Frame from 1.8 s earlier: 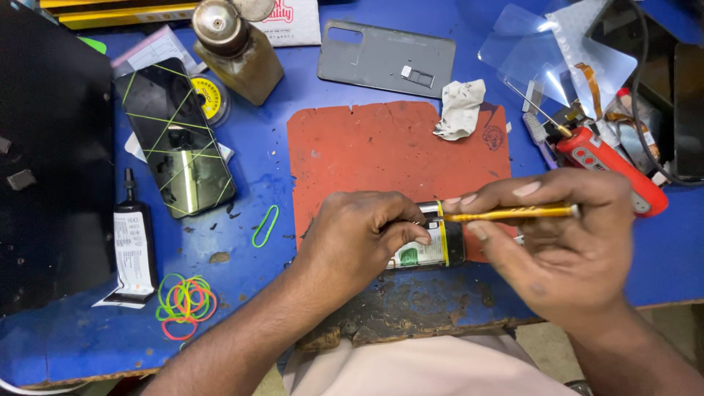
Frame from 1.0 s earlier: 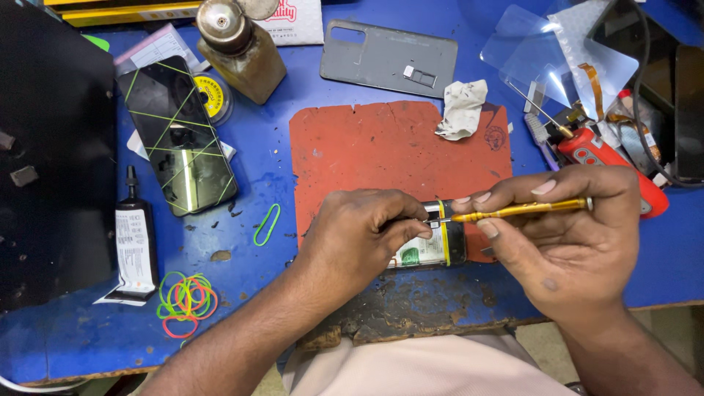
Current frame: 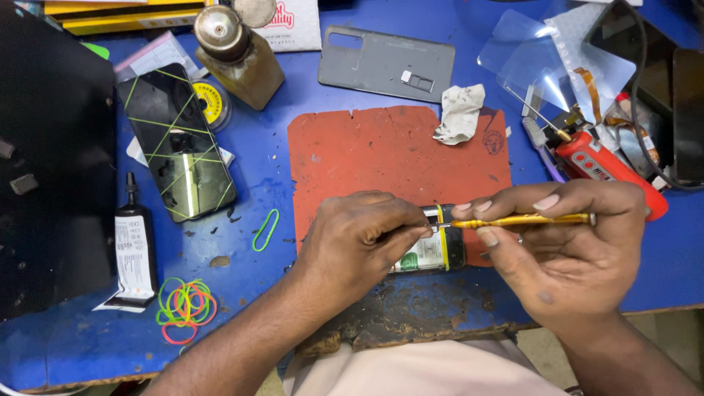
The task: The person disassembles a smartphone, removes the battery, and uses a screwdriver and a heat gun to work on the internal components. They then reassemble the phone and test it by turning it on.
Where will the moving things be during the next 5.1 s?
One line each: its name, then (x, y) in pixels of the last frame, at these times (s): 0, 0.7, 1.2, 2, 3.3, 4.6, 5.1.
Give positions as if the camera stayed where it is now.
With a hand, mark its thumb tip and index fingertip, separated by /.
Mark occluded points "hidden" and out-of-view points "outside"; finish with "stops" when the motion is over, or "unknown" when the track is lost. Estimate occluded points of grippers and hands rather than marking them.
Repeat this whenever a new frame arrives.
gold precision screwdriver: (515, 221) (515, 231) (510, 231) (515, 248) hidden (525, 242) (523, 243)
left hand: (425, 233)/(419, 222) (423, 233)/(419, 223) (422, 234)/(418, 223) (419, 243)/(415, 233) (431, 251)/(417, 233) (437, 254)/(425, 239) (437, 251)/(426, 238)
right hand: (495, 227)/(554, 197) (491, 239)/(553, 214) (484, 238)/(542, 211) (491, 255)/(511, 250) (471, 265)/(471, 239) (499, 247)/(563, 221) (497, 246)/(562, 223)

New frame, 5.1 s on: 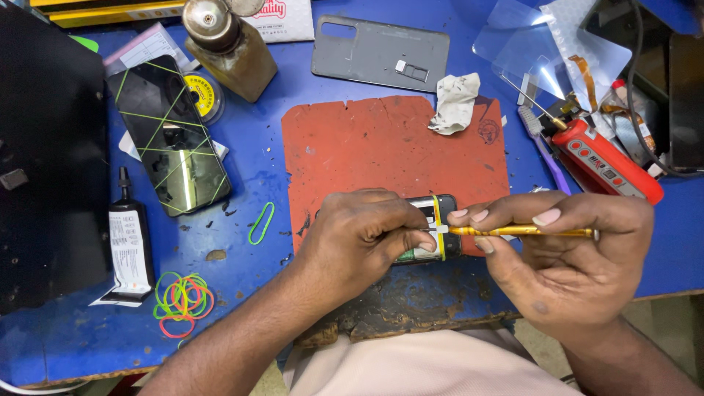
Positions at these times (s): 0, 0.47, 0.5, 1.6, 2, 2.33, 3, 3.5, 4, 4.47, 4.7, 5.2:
gold precision screwdriver: (517, 231) (536, 233) (543, 231) (511, 240) (507, 235) (510, 232) (518, 225) (505, 240) (530, 198) (529, 199) (527, 206) (475, 224)
left hand: (433, 242)/(421, 229) (430, 240)/(417, 224) (429, 239)/(414, 223) (419, 247)/(412, 239) (421, 251)/(409, 240) (430, 254)/(410, 237) (429, 251)/(413, 232) (422, 245)/(409, 233) (421, 244)/(408, 234) (423, 246)/(407, 237) (421, 258)/(419, 249) (421, 273)/(429, 266)
right hand: (491, 235)/(556, 210) (509, 237)/(576, 210) (513, 236)/(581, 208) (483, 245)/(522, 219) (480, 250)/(502, 223) (479, 247)/(497, 227) (490, 240)/(518, 208) (489, 253)/(519, 223) (516, 203)/(563, 173) (512, 208)/(557, 178) (503, 218)/(546, 187) (471, 240)/(476, 211)

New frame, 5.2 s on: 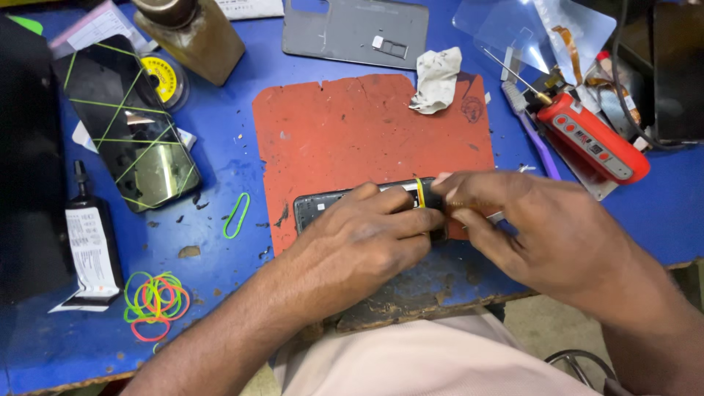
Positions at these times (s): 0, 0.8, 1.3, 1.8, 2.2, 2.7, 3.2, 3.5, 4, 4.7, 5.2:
gold precision screwdriver: (460, 206) hidden hidden (516, 249) (485, 256) (515, 232) (505, 231) (502, 234) (460, 243) (479, 246) (488, 247)
left hand: (406, 259)/(414, 251) (409, 270)/(404, 268) (408, 258)/(413, 251) (419, 273)/(414, 247) (422, 275)/(421, 241) (405, 265)/(412, 247) (407, 256)/(414, 248) (405, 257)/(415, 246) (400, 254)/(415, 244) (394, 253)/(412, 245) (397, 253)/(409, 248)
right hand: (457, 223)/(461, 192) (453, 227)/(454, 194) (456, 227)/(454, 200) (493, 258)/(553, 231) (467, 262)/(514, 246) (490, 244)/(548, 213) (481, 242)/(528, 211) (474, 246)/(519, 215) (458, 262)/(469, 246) (454, 265)/(474, 238) (447, 253)/(468, 238)

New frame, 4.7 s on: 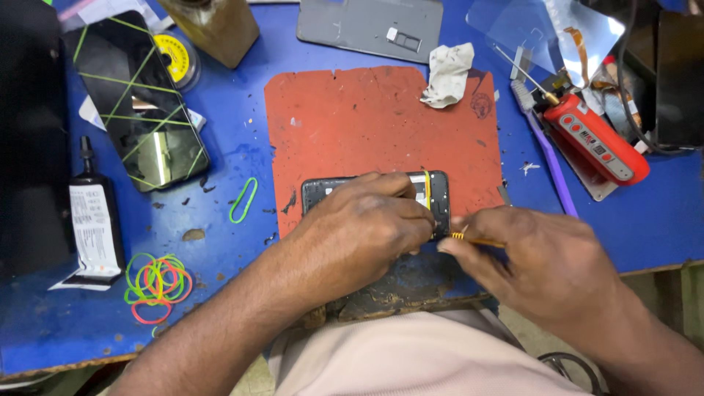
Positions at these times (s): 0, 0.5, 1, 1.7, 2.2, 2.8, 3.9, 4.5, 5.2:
gold precision screwdriver: (482, 241) (492, 242) hidden hidden (550, 204) (515, 231) (524, 215) (434, 180) (413, 177)
left hand: (399, 245)/(417, 238) (401, 245)/(413, 241) (404, 243)/(418, 239) (402, 244)/(411, 240) (436, 247)/(417, 218) (435, 260)/(406, 217) (419, 249)/(415, 142) (348, 257)/(318, 164) (355, 260)/(327, 170)
right hand: (457, 259)/(478, 233) (451, 247)/(472, 233) (456, 265)/(471, 244) (446, 258)/(457, 230) (521, 208)/(578, 176) (486, 239)/(561, 213) (493, 218)/(567, 198) (422, 193)/(450, 156) (395, 193)/(411, 161)

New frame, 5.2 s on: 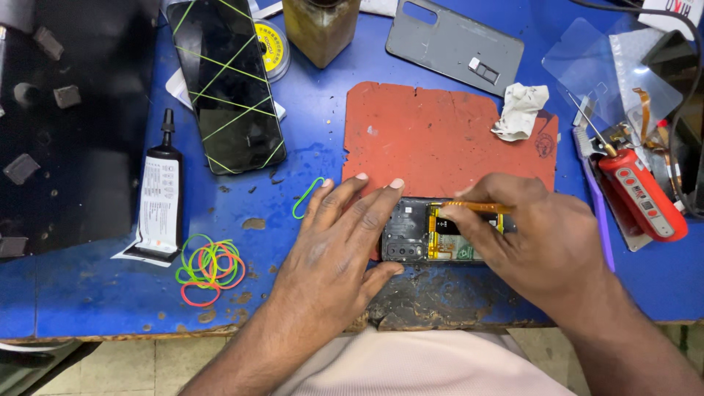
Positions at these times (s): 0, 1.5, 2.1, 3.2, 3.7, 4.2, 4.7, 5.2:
gold precision screwdriver: (477, 206) (482, 227) (557, 20) (454, 191) (456, 190) (456, 191) (458, 201) hidden
left hand: (400, 274)/(395, 185) (399, 273)/(393, 182) (403, 272)/(383, 180) (400, 273)/(388, 181) (400, 272)/(388, 178) (399, 271)/(388, 180) (397, 270)/(387, 179) (394, 270)/(375, 165)
right hand: (453, 217)/(481, 190) (444, 224)/(453, 190) (536, 33)/outside (447, 206)/(474, 173) (448, 205)/(476, 170) (450, 204)/(481, 167) (434, 216)/(461, 190) (411, 232)/(414, 207)

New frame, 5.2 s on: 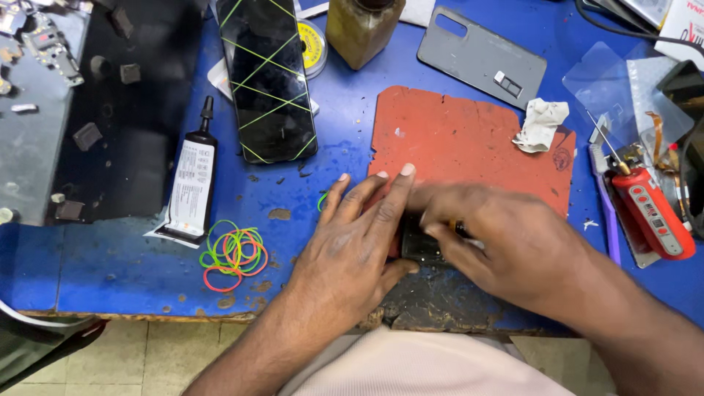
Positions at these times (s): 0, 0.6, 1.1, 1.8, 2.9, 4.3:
gold precision screwdriver: hidden hidden hidden (548, 49) (480, 213) hidden
right hand: (432, 235)/(437, 211) (425, 234)/(425, 212) (420, 238)/(422, 214) (533, 66)/(569, 31) (473, 230)/(499, 193) (446, 268)/(457, 250)

